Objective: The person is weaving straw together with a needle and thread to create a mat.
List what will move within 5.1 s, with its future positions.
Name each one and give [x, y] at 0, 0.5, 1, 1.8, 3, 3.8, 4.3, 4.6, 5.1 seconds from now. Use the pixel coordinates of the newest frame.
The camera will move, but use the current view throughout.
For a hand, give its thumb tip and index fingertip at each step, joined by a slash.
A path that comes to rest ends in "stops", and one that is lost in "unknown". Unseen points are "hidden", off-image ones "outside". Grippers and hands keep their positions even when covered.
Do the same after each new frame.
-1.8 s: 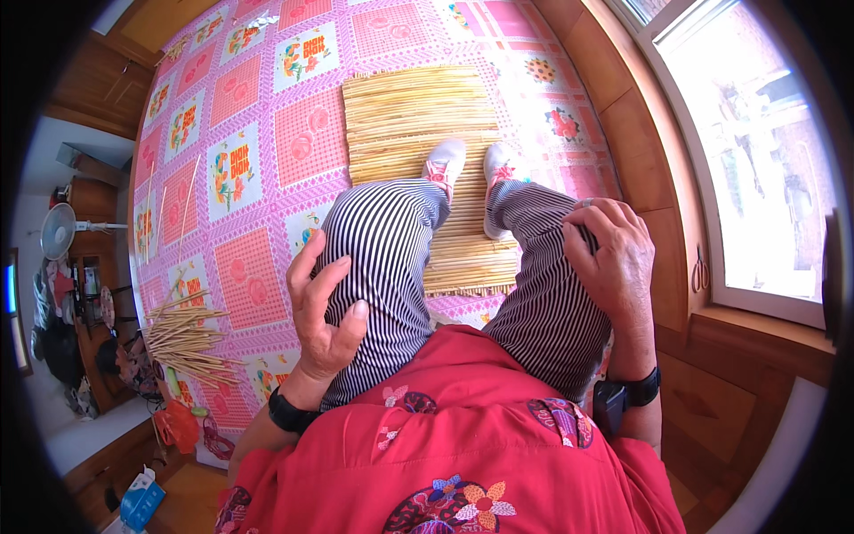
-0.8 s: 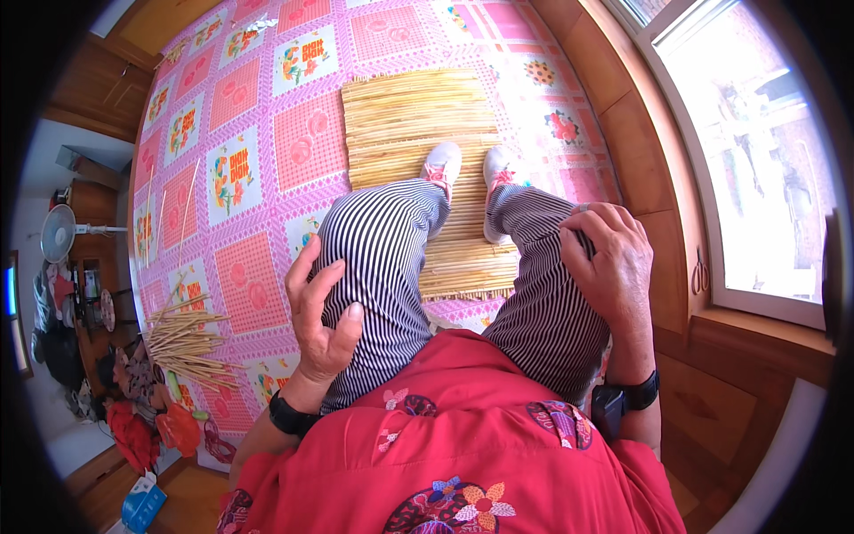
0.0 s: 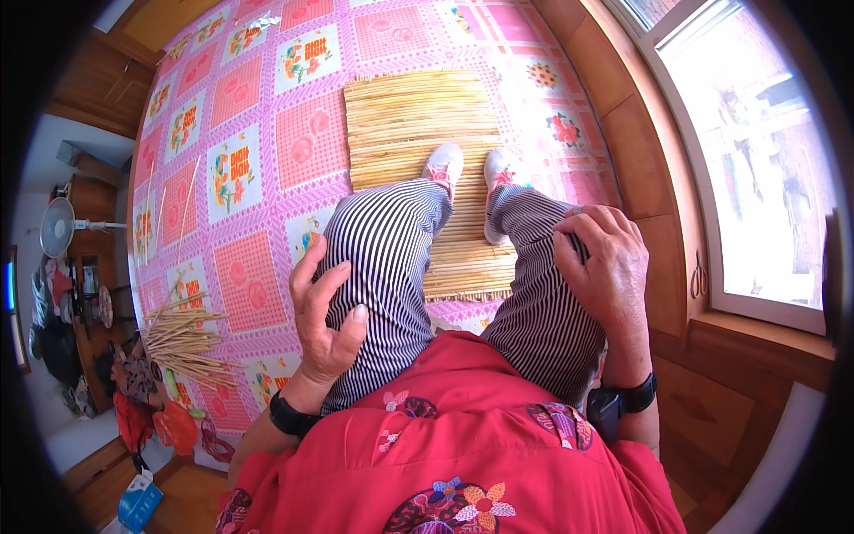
left hand: [357, 308]/[345, 267] [357, 307]/[342, 266] [356, 306]/[341, 267] [344, 313]/[327, 273] [322, 319]/[298, 270] [329, 319]/[308, 269] [320, 318]/[297, 270] [316, 321]/[292, 273] [313, 323]/[288, 276]

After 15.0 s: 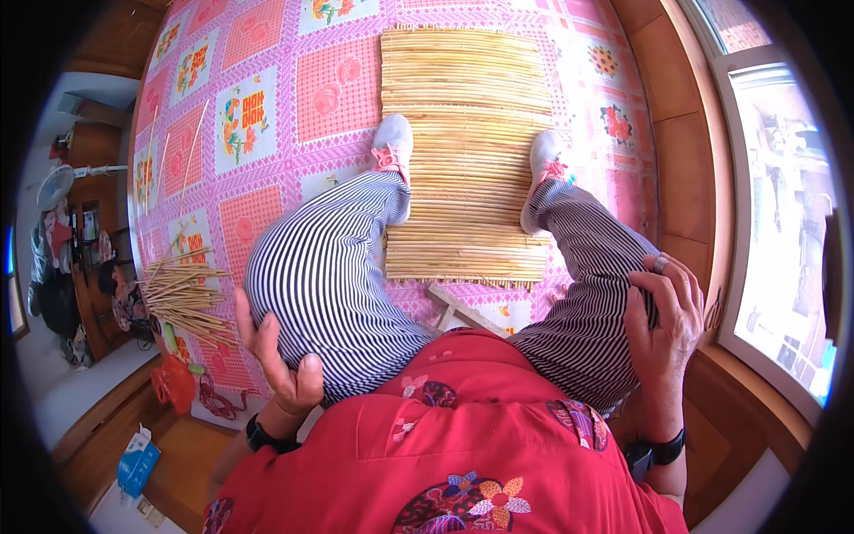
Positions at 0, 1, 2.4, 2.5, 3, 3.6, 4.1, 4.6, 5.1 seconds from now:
left hand: [305, 360]/[264, 313] [316, 371]/[273, 323] [317, 368]/[276, 316] [318, 368]/[277, 316] [316, 365]/[277, 312] [321, 365]/[283, 311] [319, 365]/[278, 311] [328, 366]/[293, 315] [322, 366]/[284, 314]

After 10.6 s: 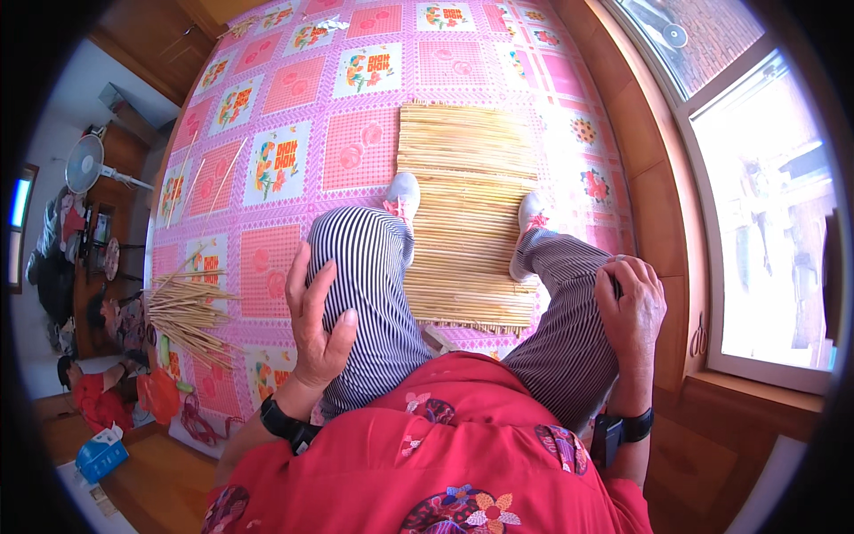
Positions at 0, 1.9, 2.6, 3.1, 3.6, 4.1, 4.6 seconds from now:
left hand: [348, 312]/[330, 264] [330, 502]/[347, 482] outside outside outside [360, 474]/[374, 470] [360, 476]/[380, 483]
right hand: [605, 271]/[609, 269] [558, 481]/[558, 462] unknown

